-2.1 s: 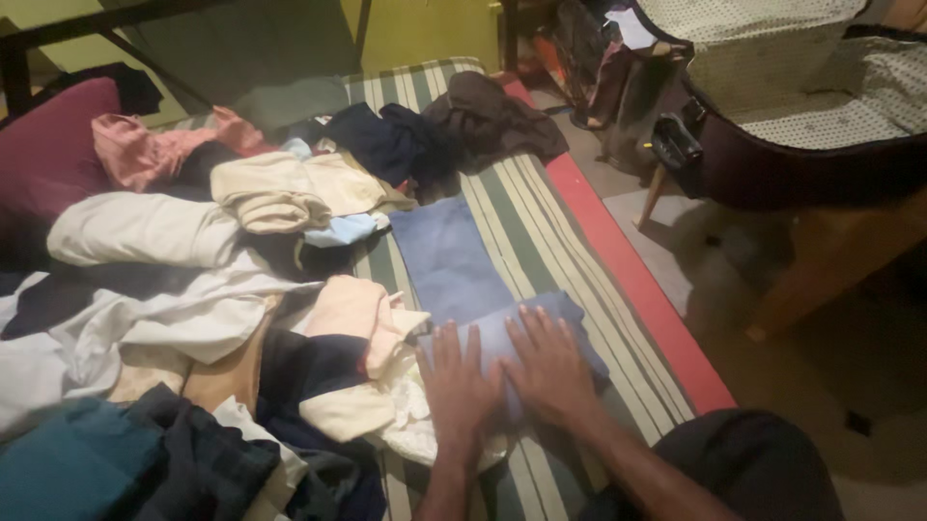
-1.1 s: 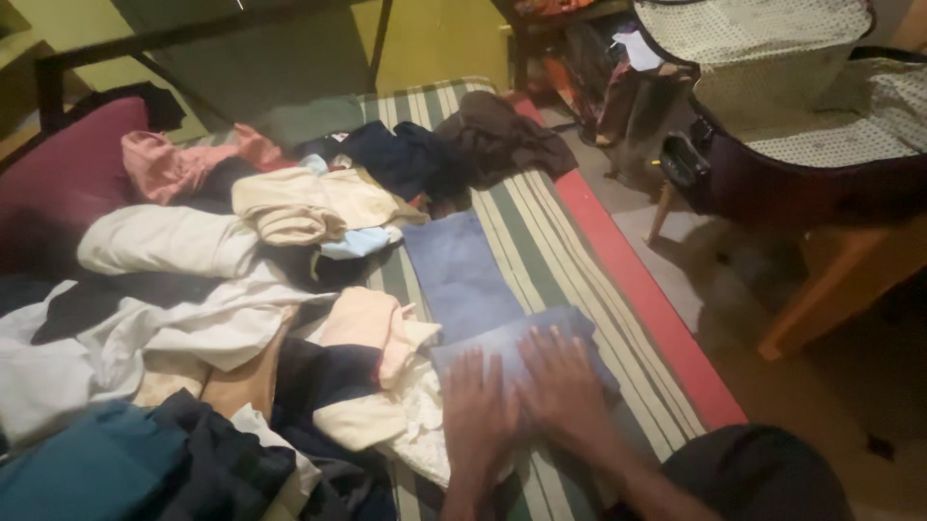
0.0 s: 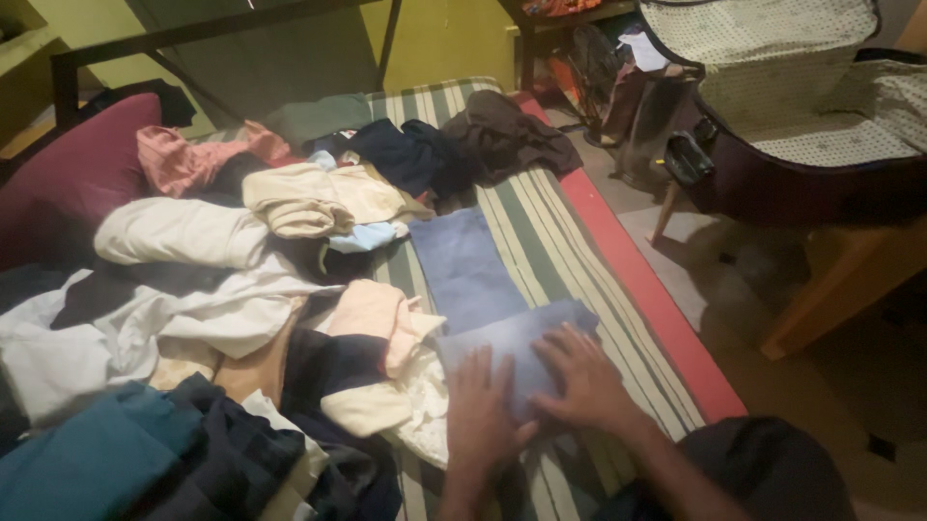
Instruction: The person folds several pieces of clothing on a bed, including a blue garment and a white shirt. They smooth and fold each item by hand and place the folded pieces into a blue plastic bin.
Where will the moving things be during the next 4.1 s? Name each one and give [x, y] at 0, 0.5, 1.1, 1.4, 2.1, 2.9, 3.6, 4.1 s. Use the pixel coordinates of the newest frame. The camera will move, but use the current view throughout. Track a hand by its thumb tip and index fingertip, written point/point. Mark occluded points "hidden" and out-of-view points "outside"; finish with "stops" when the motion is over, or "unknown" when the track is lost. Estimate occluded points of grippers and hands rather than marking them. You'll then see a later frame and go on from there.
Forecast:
blue jeans: [495, 321] [498, 322] [511, 338] [527, 332] [512, 331] [508, 332] stops
left hand: [534, 426]/[504, 353] [529, 423]/[507, 357] [493, 436]/[471, 358] [489, 382]/[466, 343] [482, 323]/[446, 326] [477, 317]/[435, 336] [503, 396]/[478, 326] [496, 396]/[478, 324]
right hand: [534, 400]/[534, 338] [566, 409]/[543, 351] [580, 382]/[572, 341] [618, 306]/[612, 295] [550, 329]/[560, 317] [551, 331]/[574, 309] [526, 394]/[533, 321] [543, 391]/[531, 322]

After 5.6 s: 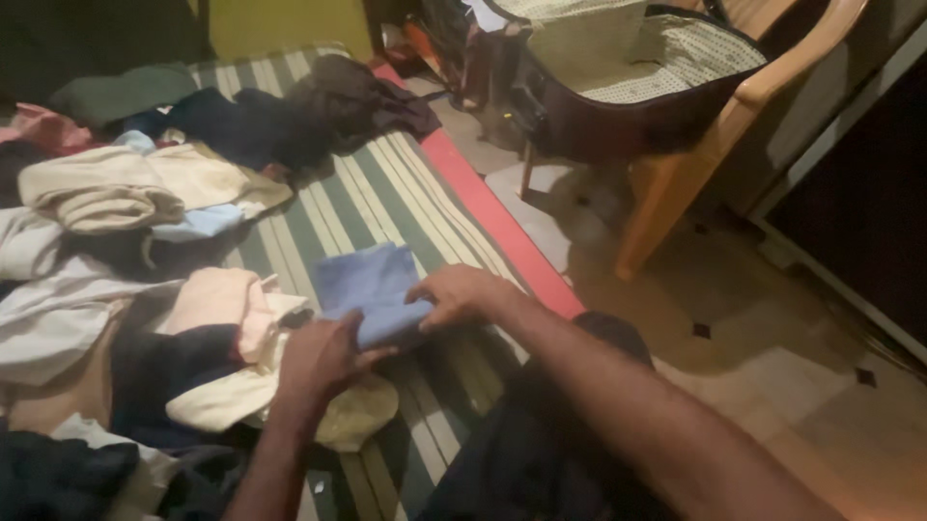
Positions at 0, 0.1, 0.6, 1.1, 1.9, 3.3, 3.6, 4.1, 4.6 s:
blue jeans: [377, 300] [381, 302] [401, 309] [391, 308] [394, 316] [162, 276] outside outside outside
left hand: [390, 354]/[359, 325] [387, 346]/[349, 319] [351, 281]/[320, 290] [358, 291]/[323, 283] [349, 271]/[333, 294] outside unknown
right hand: [433, 331]/[414, 300] [425, 322]/[413, 292] [447, 311]/[453, 246] [428, 273]/[443, 258] [418, 262]/[440, 250] [52, 252]/[70, 276] outside outside outside

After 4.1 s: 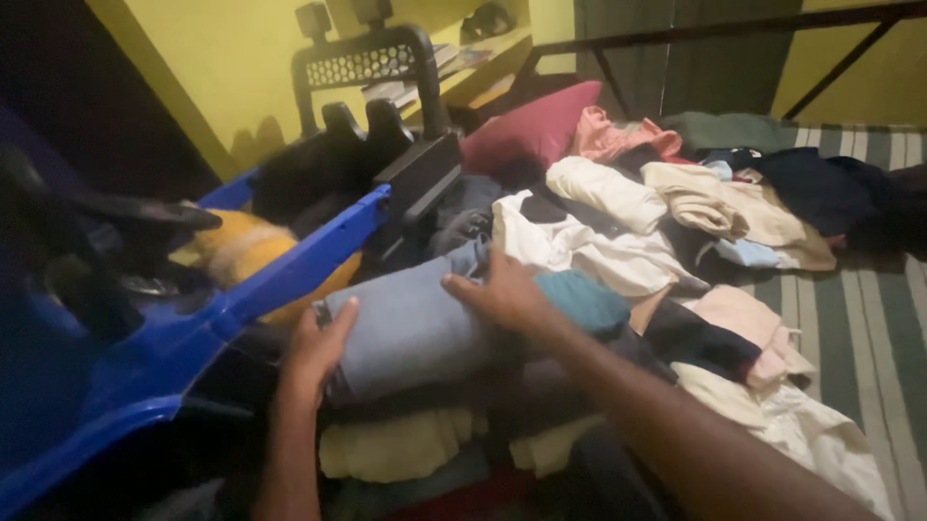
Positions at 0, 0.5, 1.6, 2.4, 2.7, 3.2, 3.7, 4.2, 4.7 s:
blue jeans: [408, 327] [418, 326] [432, 317] [432, 317] [432, 317] hidden hidden hidden hidden
off-white trousers: [605, 194] [605, 194] [605, 194] [610, 202] [621, 221] [730, 213] [918, 312] [903, 380] [898, 396]
left hand: [352, 303]/[338, 309] [409, 287]/[381, 275] [651, 226]/[643, 220] [659, 237]/[638, 221] [643, 223]/[603, 200] [685, 194]/[697, 190] [908, 199]/[821, 189] [907, 420]/[863, 382] outside
right hand: [447, 282]/[487, 248] [436, 299]/[435, 279] [646, 227]/[649, 211] [645, 232]/[650, 230] [645, 221]/[640, 214] [797, 215]/[859, 170] outside outside outside

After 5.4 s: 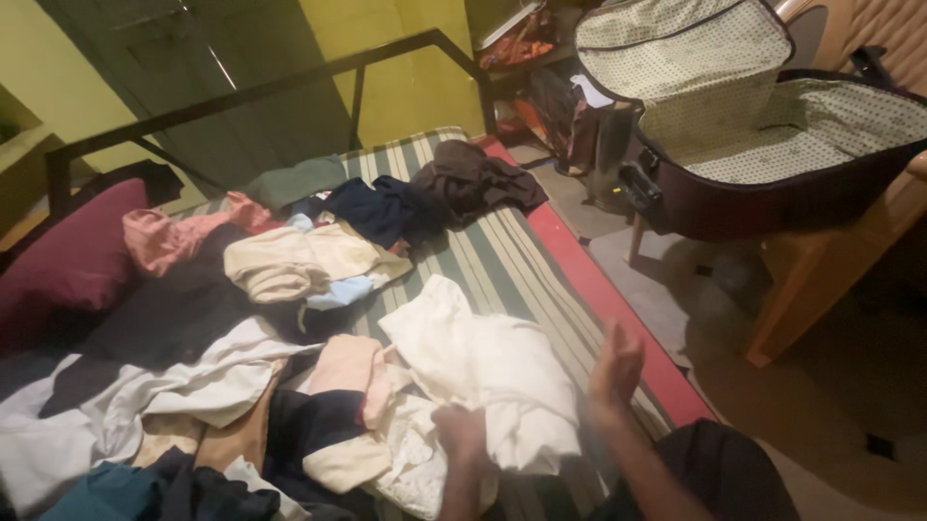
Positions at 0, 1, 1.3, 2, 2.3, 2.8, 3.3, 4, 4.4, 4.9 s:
off-white trousers: [485, 373] [482, 332] [473, 349] [478, 334] [450, 348] [460, 373] [479, 340] [468, 341] [461, 363] [457, 378]
left hand: [485, 403]/[449, 400] [401, 267]/[375, 254] [444, 356]/[394, 347] [409, 337]/[419, 339] [449, 371]/[408, 355] [449, 403]/[436, 379] [496, 382]/[444, 350] [387, 377]/[391, 353] [431, 422]/[402, 378] [396, 449]/[397, 405]
right hand: [594, 329]/[606, 333] [536, 372]/[563, 347] [513, 392]/[535, 390] [495, 383]/[504, 359] [493, 421]/[506, 414] [521, 424]/[533, 388] [546, 295]/[544, 287] [578, 360]/[583, 311] [559, 363]/[567, 354] [548, 399]/[542, 366]

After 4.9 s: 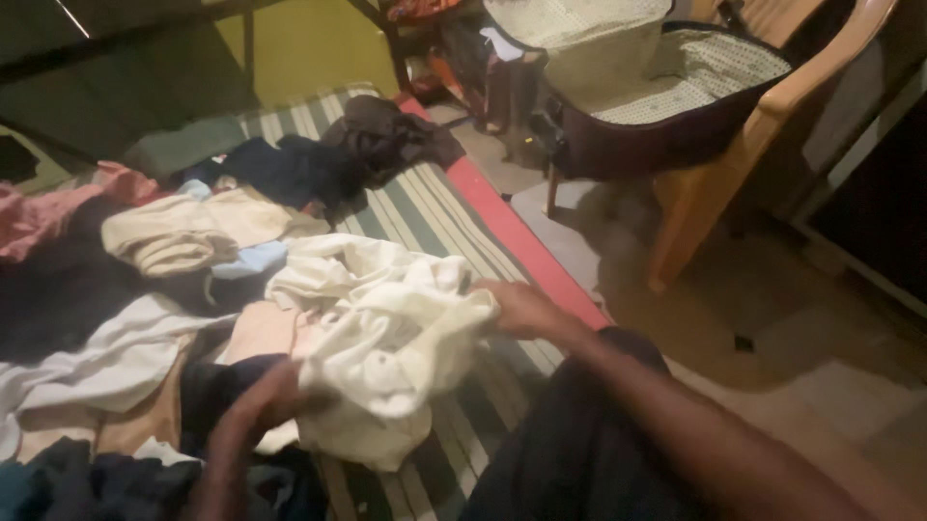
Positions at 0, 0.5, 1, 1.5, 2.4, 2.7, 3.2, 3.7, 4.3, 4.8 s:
off-white trousers: [388, 326] [296, 116] [345, 199] [406, 316] [400, 258] [388, 252] [370, 210] [362, 226] [370, 241] [378, 258]
left hand: [334, 402]/[332, 362] [289, 177]/[265, 162] [328, 349]/[306, 338] [386, 401]/[345, 407] [395, 261]/[377, 255] [382, 219]/[370, 228] [313, 133]/[319, 144] [326, 228]/[292, 221] [302, 217]/[313, 225] [310, 240]/[291, 265]
right hand: [478, 334]/[471, 306] [485, 209]/[486, 190] [474, 229]/[489, 195] [478, 376]/[502, 355] [415, 267]/[421, 254] [394, 231]/[388, 216] [378, 149]/[380, 138] [364, 233]/[369, 210] [384, 292]/[393, 262] [375, 335]/[371, 320]

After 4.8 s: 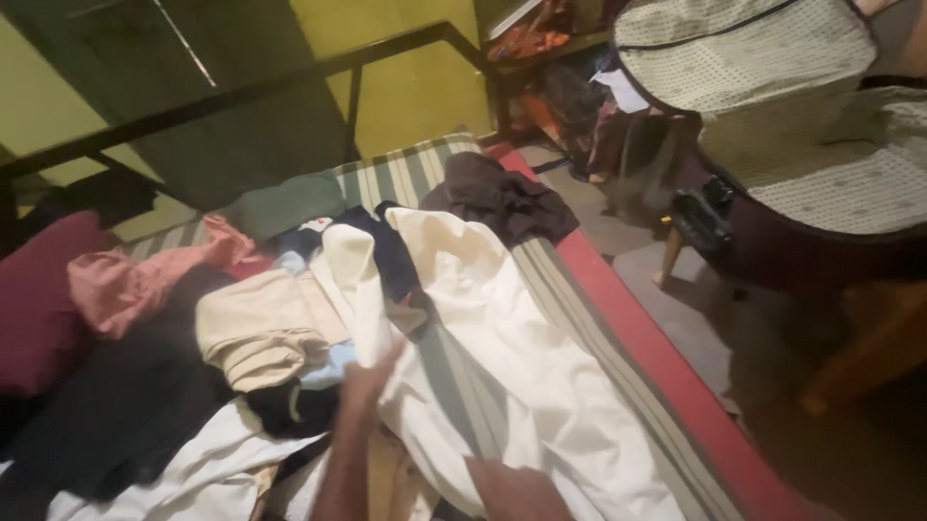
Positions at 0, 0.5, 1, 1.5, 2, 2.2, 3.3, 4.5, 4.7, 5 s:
off-white trousers: [485, 376] [477, 370] [474, 371] [488, 356] [456, 327] [454, 330] [447, 407] [450, 501] [468, 501] outside
left hand: [405, 345]/[379, 367] [321, 260]/[315, 260] [454, 355]/[418, 329] [539, 280]/[494, 270] [483, 280]/[476, 283] [460, 244]/[465, 248] [429, 444]/[399, 426] outside outside outside
right hand: [479, 496]/[473, 467] [482, 483]/[507, 413] [535, 431]/[555, 386] [589, 400]/[617, 371] [504, 450]/[494, 418] [500, 443]/[491, 417] [577, 485]/[583, 427] outside outside outside

